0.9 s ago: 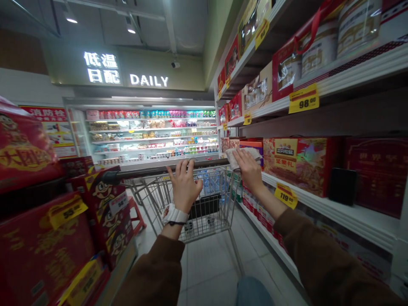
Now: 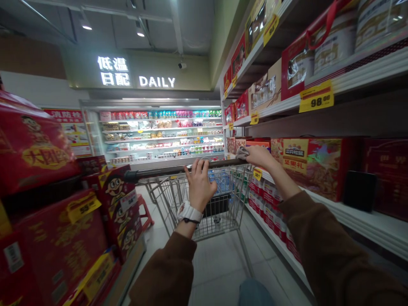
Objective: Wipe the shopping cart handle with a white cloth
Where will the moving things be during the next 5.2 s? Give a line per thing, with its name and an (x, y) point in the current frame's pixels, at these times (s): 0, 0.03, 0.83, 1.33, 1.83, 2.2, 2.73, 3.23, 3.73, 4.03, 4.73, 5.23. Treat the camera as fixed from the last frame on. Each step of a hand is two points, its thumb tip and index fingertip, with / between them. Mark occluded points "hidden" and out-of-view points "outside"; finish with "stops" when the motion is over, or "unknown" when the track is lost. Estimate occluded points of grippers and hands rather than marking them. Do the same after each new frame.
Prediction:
white cloth: (245, 153) (245, 153) (271, 157) (274, 159) (273, 157) (268, 158) (215, 165) (196, 170) (199, 171) (224, 167) (235, 164) (273, 154)
metal wire shopping cart: (200, 198) (201, 198) (215, 199) (216, 198) (214, 199) (213, 199) (214, 197) (215, 198) (213, 200) (214, 199) (220, 195) (219, 193)
left hand: (211, 180)/(210, 161) (212, 180)/(210, 161) (188, 179)/(187, 165) (188, 180)/(189, 165) (179, 184)/(179, 165) (165, 181)/(162, 163) (171, 188)/(173, 166) (174, 189)/(175, 166) (166, 191)/(171, 167) (184, 189)/(183, 166) (192, 183)/(194, 164) (190, 183)/(191, 163)
right hand: (244, 156)/(244, 155) (245, 156)/(245, 156) (264, 163)/(259, 150) (271, 167)/(265, 150) (268, 169)/(264, 150) (264, 170)/(260, 152) (216, 177)/(203, 159) (197, 180)/(184, 164) (200, 180)/(186, 166) (219, 177)/(211, 160) (235, 175)/(223, 161) (273, 166)/(265, 149)

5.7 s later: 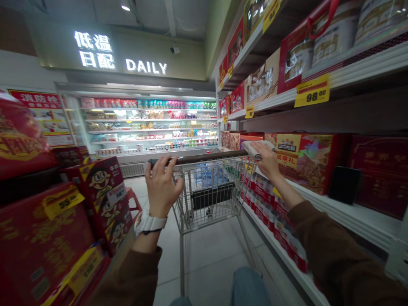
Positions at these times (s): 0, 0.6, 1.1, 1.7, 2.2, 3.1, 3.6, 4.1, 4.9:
white cloth: (258, 149) (249, 149) (216, 153) (244, 150) (251, 151) (252, 154) (260, 157) (273, 161) (276, 164)
metal wire shopping cart: (209, 187) (211, 186) (211, 184) (210, 183) (205, 187) (189, 197) (184, 195) (182, 197) (182, 200)
left hand: (177, 176)/(176, 157) (187, 176)/(181, 156) (192, 172)/(189, 153) (190, 163)/(192, 155) (205, 167)/(204, 156) (230, 181)/(228, 158) (239, 184)/(240, 160) (217, 189)/(214, 174) (227, 196)/(228, 178)
right hand: (258, 158)/(249, 144) (248, 158)/(240, 142) (222, 165)/(206, 149) (247, 161)/(237, 146) (251, 159)/(244, 145) (252, 163)/(247, 147) (264, 169)/(254, 145) (269, 173)/(259, 154) (274, 177)/(264, 158)

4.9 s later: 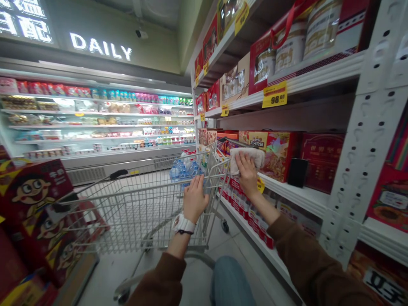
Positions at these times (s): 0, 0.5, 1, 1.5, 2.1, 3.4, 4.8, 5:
white cloth: (247, 160) (250, 162) (228, 172) (241, 169) (245, 173) (239, 188) (234, 181) (232, 193)
metal wire shopping cart: (153, 204) (151, 210) (148, 212) (144, 216) (144, 217) (142, 221) (145, 217) (145, 219)
left hand: (203, 194)/(204, 176) (205, 198)/(205, 179) (205, 200)/(205, 179) (205, 203)/(205, 180) (207, 205)/(206, 181) (210, 206)/(210, 181) (195, 204)/(193, 183) (196, 205)/(195, 183)
right hand: (245, 171)/(237, 154) (250, 173)/(242, 156) (230, 181)/(218, 170) (236, 180)/(228, 166) (243, 186)/(236, 169) (240, 200)/(230, 182) (233, 194)/(225, 178) (234, 204)/(223, 189)

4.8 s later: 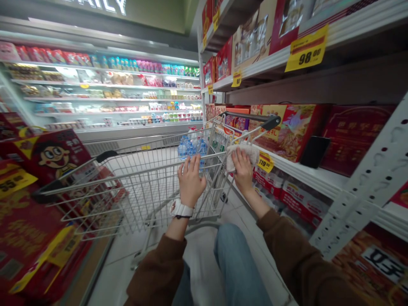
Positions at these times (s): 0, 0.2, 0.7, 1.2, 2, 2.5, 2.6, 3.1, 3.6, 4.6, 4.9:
white cloth: (242, 156) (239, 169) (245, 167) (247, 164) (236, 185) (235, 186) (232, 194) (241, 180) (241, 179) (235, 190) (238, 181)
metal wire shopping cart: (153, 184) (152, 186) (151, 188) (152, 190) (153, 189) (153, 189) (153, 189) (153, 189) (153, 190) (158, 191) (157, 191)
left hand: (201, 177)/(199, 156) (202, 177)/(201, 156) (203, 181)/(202, 159) (209, 196)/(207, 175) (207, 212)/(208, 193) (208, 212)/(209, 195) (207, 211)/(209, 195) (209, 213)/(209, 195) (211, 213)/(210, 195) (214, 216)/(212, 194) (213, 216)/(212, 195)
right hand: (240, 169)/(232, 153) (240, 180)/(230, 164) (244, 180)/(235, 162) (246, 179)/(237, 160) (237, 196)/(226, 181) (234, 198)/(223, 183) (234, 205)/(221, 191) (240, 190)/(229, 176) (242, 194)/(232, 174) (235, 203)/(223, 186) (238, 195)/(228, 177)

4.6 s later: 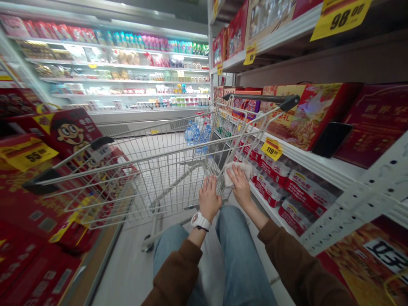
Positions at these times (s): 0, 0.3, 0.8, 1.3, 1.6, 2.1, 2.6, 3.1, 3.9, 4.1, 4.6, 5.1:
white cloth: (238, 173) (242, 165) (230, 174) (229, 166) (224, 175) (221, 173) (219, 170) (225, 163) (216, 182) (219, 171) (214, 182) (206, 181)
left hand: (216, 196)/(215, 177) (215, 197)/(215, 177) (213, 196)/(214, 178) (195, 198)/(196, 181) (194, 197)/(195, 182) (192, 196)/(192, 178) (195, 198)/(195, 180) (196, 200)/(196, 181) (199, 202)/(199, 182) (198, 203)/(199, 182) (187, 206)/(185, 188) (173, 205)/(173, 187)
right hand: (237, 186)/(226, 170) (240, 179)/(232, 160) (230, 185)/(218, 170) (228, 179)/(216, 163) (226, 187)/(213, 170) (222, 185)/(208, 171) (221, 182)/(207, 168) (227, 176)/(213, 162) (221, 194)/(205, 181) (222, 187)/(207, 171) (219, 195)/(201, 181) (209, 193)/(192, 182)

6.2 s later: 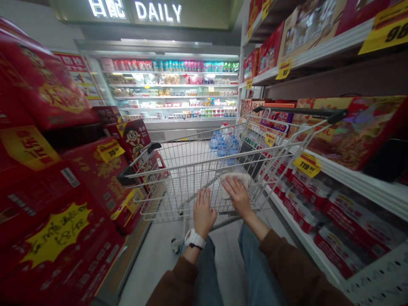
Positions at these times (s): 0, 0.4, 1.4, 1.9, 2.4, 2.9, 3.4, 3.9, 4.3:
white cloth: (236, 183) (236, 176) (237, 183) (233, 183) (229, 189) (230, 182) (230, 181) (228, 179) (224, 186)
left hand: (210, 208)/(209, 189) (211, 208)/(210, 189) (211, 204)/(214, 188) (197, 210)/(199, 194) (199, 205)/(201, 190) (204, 206)/(207, 190) (208, 208)/(211, 190) (209, 209)/(212, 191) (204, 214)/(208, 198)
right hand: (236, 195)/(222, 183) (236, 187)/(222, 175) (239, 195)/(226, 179) (234, 194)/(220, 184) (231, 200)/(216, 189) (233, 194)/(218, 183) (232, 192)/(217, 181) (229, 189)/(215, 179) (228, 196)/(211, 186)

